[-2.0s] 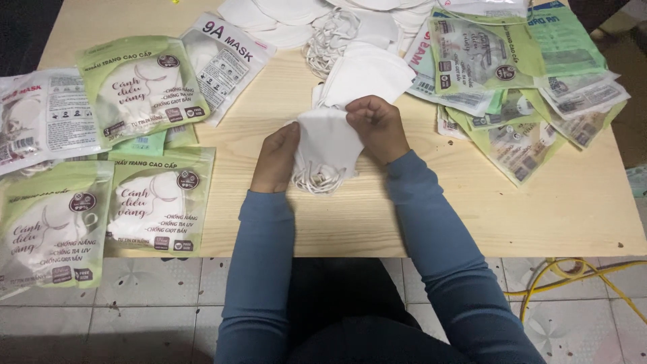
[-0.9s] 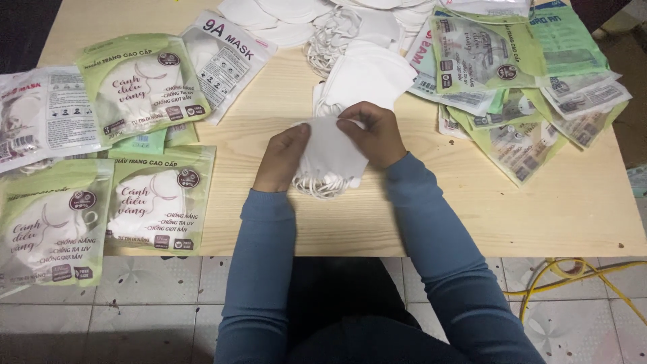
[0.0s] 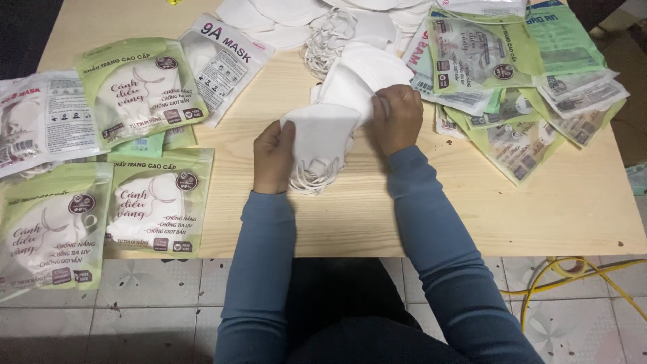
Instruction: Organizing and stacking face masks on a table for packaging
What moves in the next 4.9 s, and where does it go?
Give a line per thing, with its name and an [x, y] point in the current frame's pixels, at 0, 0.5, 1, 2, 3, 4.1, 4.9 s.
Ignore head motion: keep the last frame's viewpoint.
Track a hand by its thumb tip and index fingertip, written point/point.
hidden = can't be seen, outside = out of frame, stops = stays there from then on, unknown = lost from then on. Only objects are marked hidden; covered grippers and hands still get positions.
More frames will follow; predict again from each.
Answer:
stack of white face masks: [318, 144] [313, 146] [322, 146] [314, 139] [321, 143] [320, 144] [245, 117]
white folded face mask: [356, 86] [353, 108] [327, 135] hidden hidden hidden hidden
white folded face mask: hidden hidden [358, 77] [351, 87] [325, 133] hidden hidden
left hand: [286, 126]/[293, 121] [286, 124]/[295, 120] [289, 124]/[299, 119] [280, 118]/[288, 113] [284, 122]/[295, 117] [295, 125]/[297, 116] [224, 126]/[229, 112]
right hand: [378, 97]/[380, 92] [377, 94]/[381, 89] [351, 114]/[354, 109] [376, 101]/[384, 89] [349, 115]/[352, 106] [345, 115]/[346, 112] [327, 150]/[330, 128]

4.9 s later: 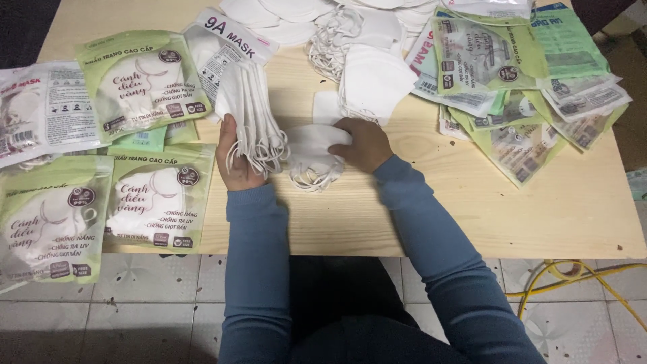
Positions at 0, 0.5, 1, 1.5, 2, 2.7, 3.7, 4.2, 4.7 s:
stack of white face masks: [249, 113] [250, 113] [308, 136] [309, 141] [319, 141] [315, 138] [306, 145] [319, 144] [317, 143]
small bunch of white masks: [316, 152] [333, 123] [366, 98] hidden hidden hidden hidden hidden hidden
white folded face mask: hidden hidden [368, 90] [357, 99] [323, 134] hidden hidden hidden hidden
white folded face mask: hidden hidden hidden hidden [372, 84] [366, 92] [343, 120] [322, 137] hidden
left hand: [227, 122]/[232, 108] [228, 121]/[234, 108] [280, 120]/[280, 110] [292, 123]/[294, 113] [295, 123]/[297, 113] [289, 122]/[292, 112] [288, 123]/[291, 113] [296, 126]/[296, 115] [294, 127]/[293, 114]
right hand: [330, 149]/[333, 127] [351, 116]/[353, 100] [396, 92]/[397, 77] [383, 90]/[381, 87] [348, 114]/[346, 110] [393, 92]/[399, 81] [357, 104]/[364, 100] [341, 117]/[345, 113] [379, 109]/[397, 80]

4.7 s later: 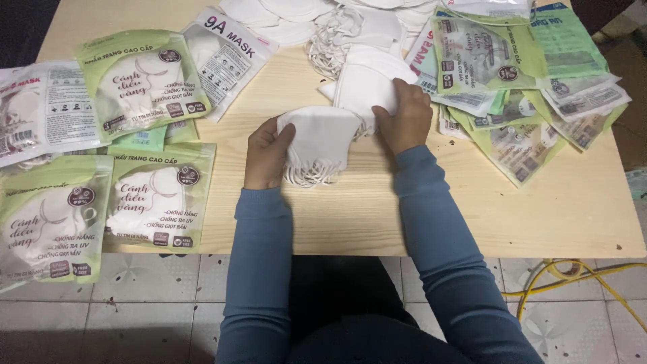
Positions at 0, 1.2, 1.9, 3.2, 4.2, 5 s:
stack of white face masks: [317, 143] [320, 146] [322, 147] [300, 143] [306, 135] [323, 148]
white folded face mask: [366, 93] [325, 138] hidden hidden hidden hidden
left hand: [294, 126]/[293, 114] [300, 128]/[297, 117] [300, 130]/[299, 115] [281, 130]/[268, 112] [263, 119]/[275, 102] [302, 126]/[318, 122]
right hand: [379, 108]/[397, 80] [346, 121]/[348, 116] [380, 108]/[398, 78] [323, 151]/[317, 120] [312, 158]/[324, 127] [330, 145]/[323, 122]

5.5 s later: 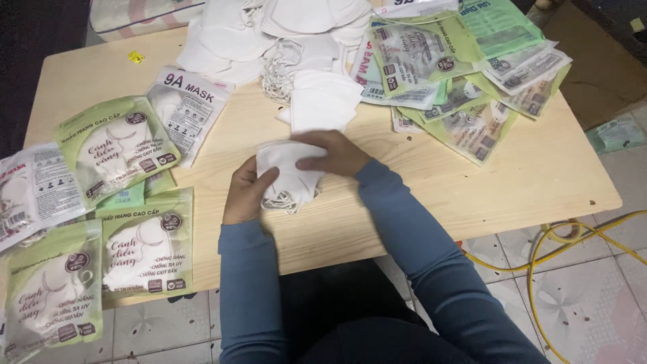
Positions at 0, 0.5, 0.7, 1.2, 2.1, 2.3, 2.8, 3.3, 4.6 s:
stack of white face masks: [288, 174] [271, 163] [268, 166] [268, 174] stops
left hand: [278, 171]/[272, 154] [237, 151]/[235, 132] [234, 149]/[258, 145] [228, 144]/[255, 151] [228, 145]/[255, 149] [228, 144]/[255, 148] [230, 145]/[256, 147] [231, 144]/[258, 145] [235, 143]/[261, 142]
right hand: [297, 164]/[294, 134] [278, 172]/[283, 152] [273, 181]/[278, 162] [282, 165]/[276, 156] [284, 167]/[280, 148] [284, 160]/[276, 155] [279, 179]/[274, 167] [278, 180]/[268, 160] [280, 171]/[271, 147]

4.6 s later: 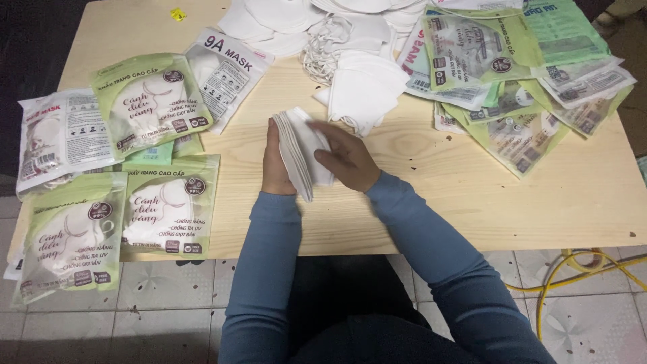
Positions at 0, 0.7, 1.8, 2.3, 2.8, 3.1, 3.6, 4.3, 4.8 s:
stack of white face masks: [301, 153] [307, 155] [310, 156] [310, 158] [313, 158] [314, 158] [318, 137] [341, 171] [296, 178]
left hand: [275, 119]/[300, 121] [277, 122]/[300, 127] [282, 120]/[304, 127] [279, 125]/[301, 130] [285, 125]/[301, 130] [285, 124]/[305, 128] [286, 136]/[281, 133] [329, 195]/[331, 174] [310, 196]/[305, 179]
right hand: [318, 154]/[312, 128] [322, 143]/[314, 120] [321, 146]/[315, 127] [315, 157]/[312, 139] [322, 148]/[315, 136] [323, 143]/[318, 126] [339, 132]/[347, 106] [361, 177]/[360, 146] [523, 97]/[523, 68]

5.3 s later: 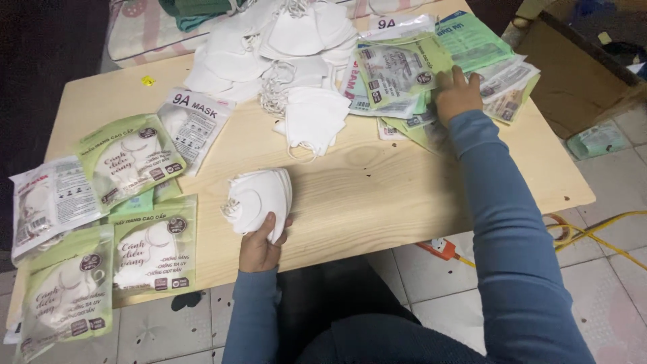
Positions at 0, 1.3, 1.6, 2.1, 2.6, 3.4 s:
stack of white face masks: [259, 202] [270, 237] [331, 220] [371, 175] [338, 203] [301, 207]
green mask pouch: [404, 69] [256, 191] [256, 191] [256, 196] [265, 212] [259, 218]
left hand: [274, 216]/[268, 201] [277, 260]/[269, 246] [303, 248]/[291, 222] [271, 231]/[272, 222] [303, 216]/[296, 207] [271, 215]/[268, 207]
right hand: [444, 104]/[439, 100] [302, 217]/[279, 200] [339, 208]/[328, 174] [369, 177]/[374, 155] [340, 200]/[337, 187] [306, 212]/[305, 204]

